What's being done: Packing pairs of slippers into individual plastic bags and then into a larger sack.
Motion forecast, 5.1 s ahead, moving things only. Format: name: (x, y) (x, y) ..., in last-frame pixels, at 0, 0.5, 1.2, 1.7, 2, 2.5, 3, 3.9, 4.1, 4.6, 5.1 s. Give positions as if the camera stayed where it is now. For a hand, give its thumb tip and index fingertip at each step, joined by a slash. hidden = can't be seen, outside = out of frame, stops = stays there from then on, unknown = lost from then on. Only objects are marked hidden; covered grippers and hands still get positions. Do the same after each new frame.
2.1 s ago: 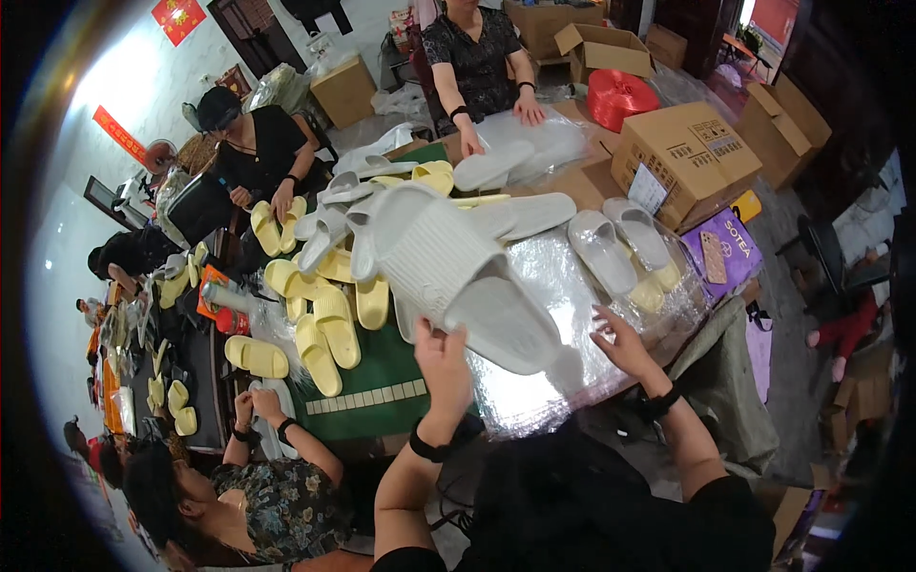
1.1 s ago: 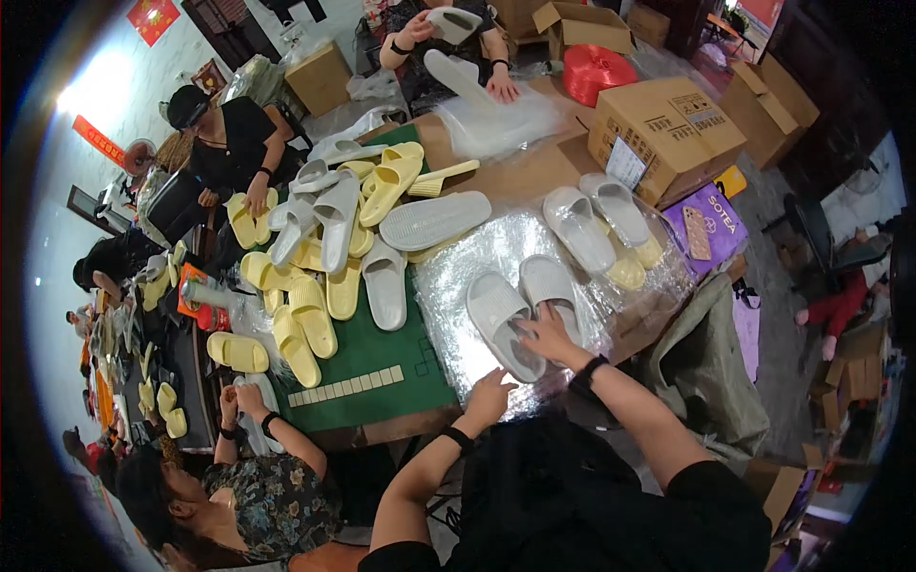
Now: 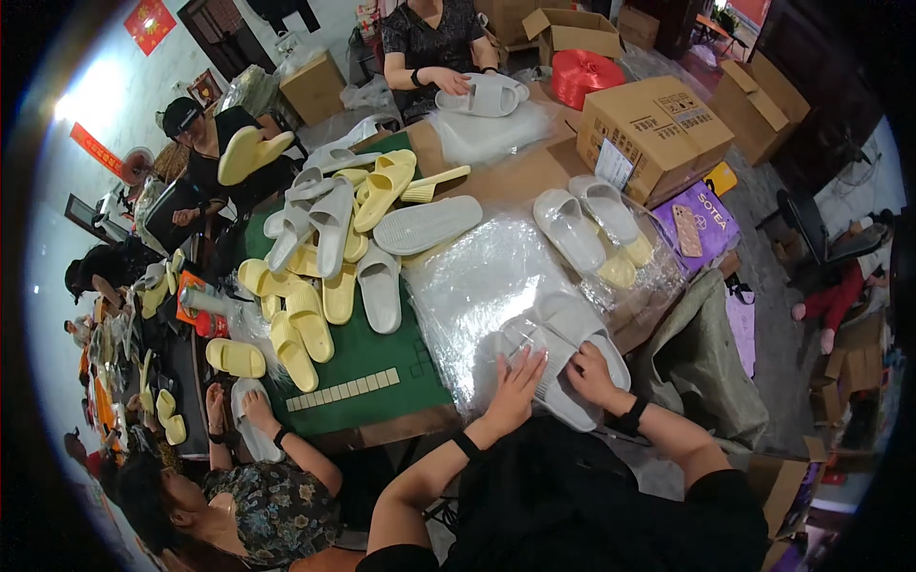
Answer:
pair of grey slippers: (565, 357) (506, 340) (513, 312) (545, 293) (553, 171) (556, 181) stops
pair of grey slippers: (255, 418) (255, 418) (255, 418) (255, 418) (255, 418) (361, 348) (373, 338) (484, 322) (517, 316) (517, 307) (516, 330)
clear plastic bag: (494, 300) (480, 269) (519, 324) (544, 308) (554, 183) (559, 193) stops
left hand: (526, 392)/(542, 358) (482, 370)/(455, 344) (513, 362)/(476, 330) (573, 393)/(586, 372) (496, 368)/(493, 350) (397, 367)/(364, 355) (370, 346)/(352, 332) (464, 330)/(457, 317) (511, 326)/(498, 312) (505, 407)/(512, 382) (515, 404)/(510, 384)
right hand: (568, 364)/(576, 365) (534, 345)/(533, 345) (555, 389)/(546, 377) (557, 326)/(556, 312) (574, 220)/(570, 221) (555, 334)/(551, 331) (541, 390)/(538, 390) (567, 367)/(563, 365) (595, 347)/(597, 340) (509, 338)/(504, 323) (544, 338)/(549, 317)

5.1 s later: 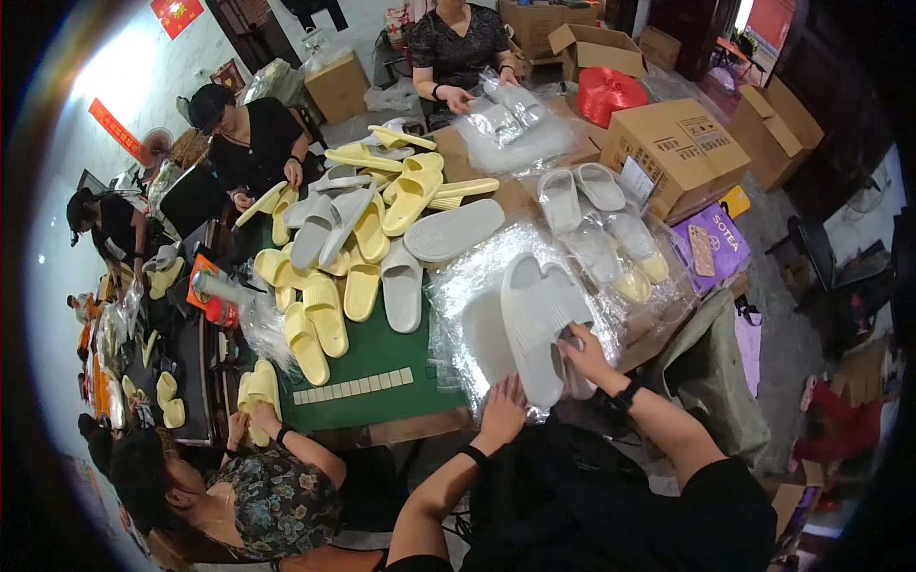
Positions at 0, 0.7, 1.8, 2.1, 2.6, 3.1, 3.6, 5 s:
pair of grey slippers: (547, 329) (579, 407) (555, 370) (566, 366) (540, 373) (542, 375) (532, 349) (603, 159)
clear plastic bag: (501, 307) (531, 302) (511, 310) (518, 304) (515, 298) (522, 304) (528, 317) (571, 175)
left hand: (526, 410)/(522, 390) (504, 359)/(505, 341) (526, 367)/(532, 355) (520, 365)/(525, 353) (476, 344)/(457, 334) (483, 353)/(476, 327) (501, 372)/(508, 348) (576, 347)/(583, 328)
right hand: (561, 345)/(566, 325) (594, 411)/(590, 412) (567, 365)/(568, 358) (570, 363)/(571, 352) (551, 371)/(554, 355) (548, 374)/(553, 363) (536, 361)/(546, 344) (612, 190)/(600, 171)

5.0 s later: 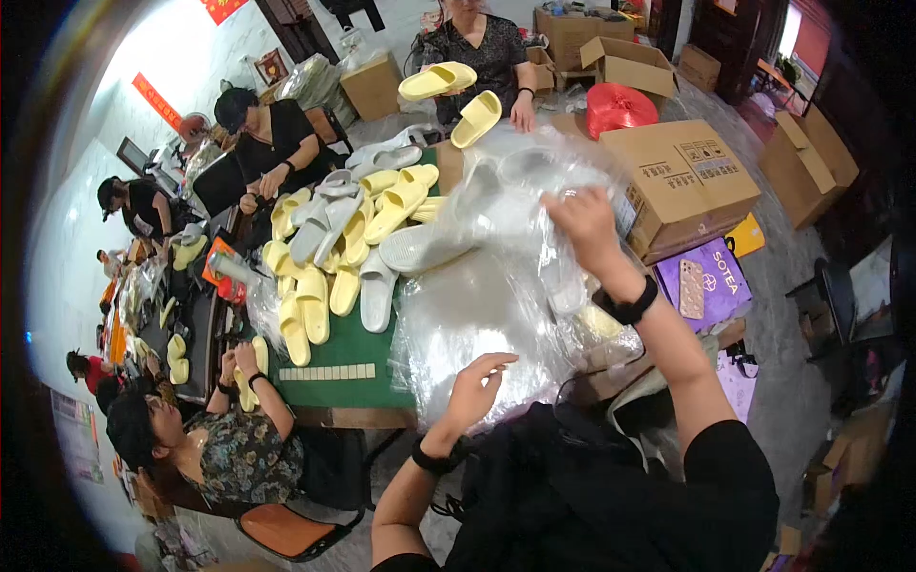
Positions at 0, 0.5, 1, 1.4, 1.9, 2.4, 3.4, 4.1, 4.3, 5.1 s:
pair of grey slippers: (515, 193) (565, 211) (565, 209) (577, 216) (582, 252) (576, 254) (588, 212) (717, 273) (786, 341) hidden
clear plastic bag: (518, 203) (565, 222) (564, 223) (585, 223) (586, 262) (578, 265) (592, 219) (724, 265) (792, 334) hidden
bagged pair of grey slippers: (568, 283) (568, 283) (568, 283) (568, 283) hidden hidden (581, 248) (686, 301) (758, 370) (613, 433)
bagged pair of yellow slippers: (601, 322) (601, 322) (601, 322) (601, 322) (631, 312) (632, 315) (597, 289) (669, 372) (720, 422) (673, 471)
green woven sack: (644, 408) (644, 408) (644, 408) (644, 408) (644, 408) (644, 408) (644, 408) (644, 408) (644, 408) (629, 487)
left hand: (503, 375)/(515, 358) (510, 400)/(516, 382) (558, 362)/(557, 362) (578, 324)/(579, 327) (597, 344)/(603, 350) (591, 335)/(598, 328) (517, 392)/(512, 380) (536, 445)/(544, 434) (567, 462)/(578, 446) (574, 461)/(589, 461)
right hand: (556, 222)/(539, 202) (579, 267)/(565, 242) (572, 270)/(569, 266) (624, 263)/(624, 256) (642, 333)/(636, 322) (630, 355)/(611, 340) (634, 267)/(628, 250) (780, 372)/(790, 352) (809, 448)/(821, 433) (751, 479)/(755, 464)

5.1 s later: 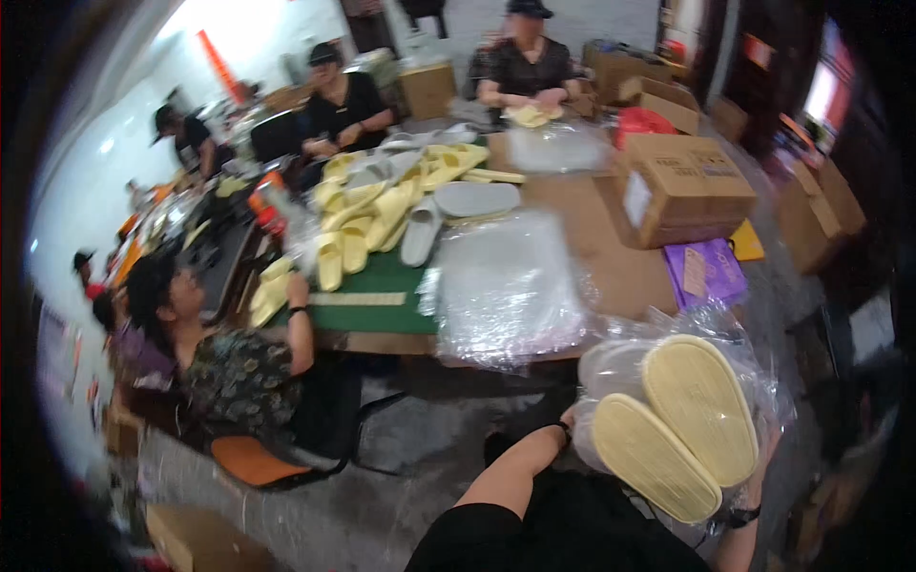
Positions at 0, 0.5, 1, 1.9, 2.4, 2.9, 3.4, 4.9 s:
bagged pair of yellow slippers: (677, 426) (660, 431) (660, 406) (637, 437) (616, 457) hidden hidden hidden
green woven sack: (661, 383) (652, 377) (664, 364) (666, 383) (673, 404) (676, 411) (662, 409) (639, 325)
left hand: (579, 415)/(594, 414) (575, 418)/(572, 413) (574, 447)/(569, 442) (587, 463)/(584, 462) (576, 474)/(583, 472) (579, 461)/(592, 459) (550, 448)/(566, 443) (464, 343)/(468, 334)
right hand: (755, 436)/(758, 422) (727, 405)/(731, 393) (722, 367)/(724, 361) (681, 414)/(685, 403) (650, 460)/(653, 447) (592, 481)/(600, 473) (602, 486)/(605, 485) (493, 352)/(483, 328)

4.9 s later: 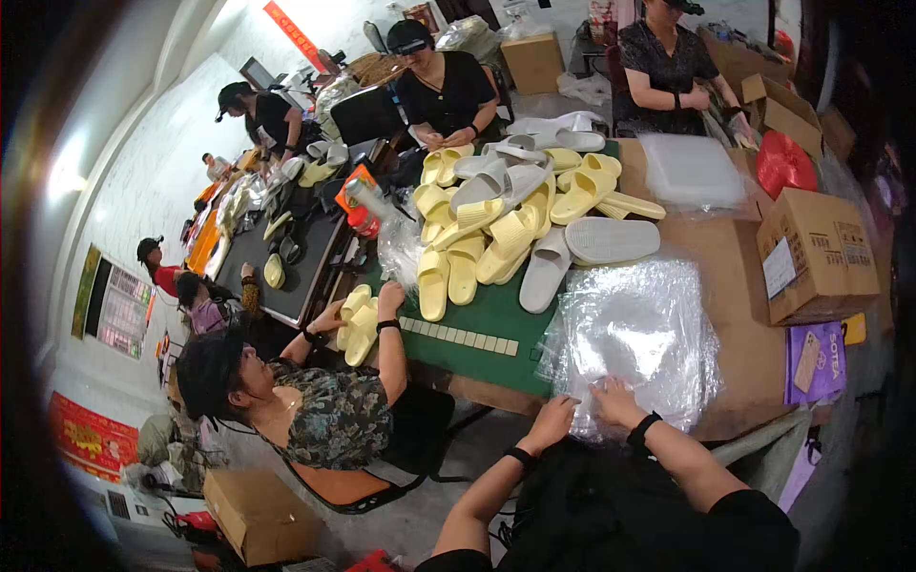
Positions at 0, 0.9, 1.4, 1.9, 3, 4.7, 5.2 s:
pair of yellow slippers: (510, 246) (517, 227) (599, 162) (602, 218) (639, 216) (648, 235) (648, 235)
pair of yellow slippers: (448, 276) (448, 276) (448, 276) (448, 276) (555, 238) (599, 189) (599, 189)
left hand: (571, 411)/(577, 401) (515, 239)/(512, 237) (609, 164)/(608, 161) (540, 241)/(522, 228) (550, 236)/(553, 227) (469, 238)/(457, 235) (446, 234)/(428, 241)
right hand: (597, 415)/(592, 386) (592, 422)/(592, 395) (594, 413)/(594, 397) (622, 322)/(636, 300) (620, 236)/(639, 230) (605, 375)/(609, 357) (624, 411)/(633, 395)

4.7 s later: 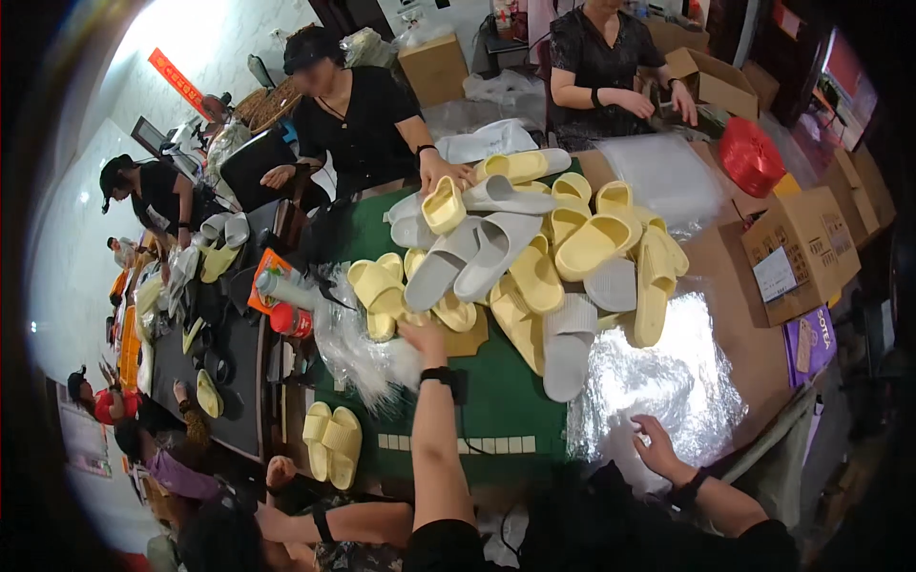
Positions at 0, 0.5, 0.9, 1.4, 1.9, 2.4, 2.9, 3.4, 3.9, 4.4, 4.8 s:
pair of yellow slippers: (655, 276) (655, 276) (655, 276) (655, 276) (655, 276) (655, 276) (655, 276) (655, 276) (671, 269) (728, 392) (718, 404)
pair of yellow slippers: (381, 292) (393, 287) (399, 279) (402, 287) (427, 180) (570, 178) (583, 185) stops
left hand: (430, 311)/(414, 310) (396, 305)/(376, 317) (396, 295)/(383, 305) (394, 295)/(400, 291) (427, 192)/(428, 198) (576, 181)/(571, 182) (603, 200)/(578, 189) (583, 367)/(564, 341) (627, 456)/(634, 437) (638, 447)/(639, 424) (644, 456)/(657, 434)
right hand: (638, 438)/(638, 419) (660, 459)/(664, 441) (662, 468)/(667, 450) (655, 468)/(658, 450) (648, 461)/(652, 445) (653, 474)/(658, 459) (649, 473)/(652, 460) (644, 374)/(655, 359) (645, 301)/(670, 281) (727, 412)/(738, 367) (709, 403)/(727, 370)

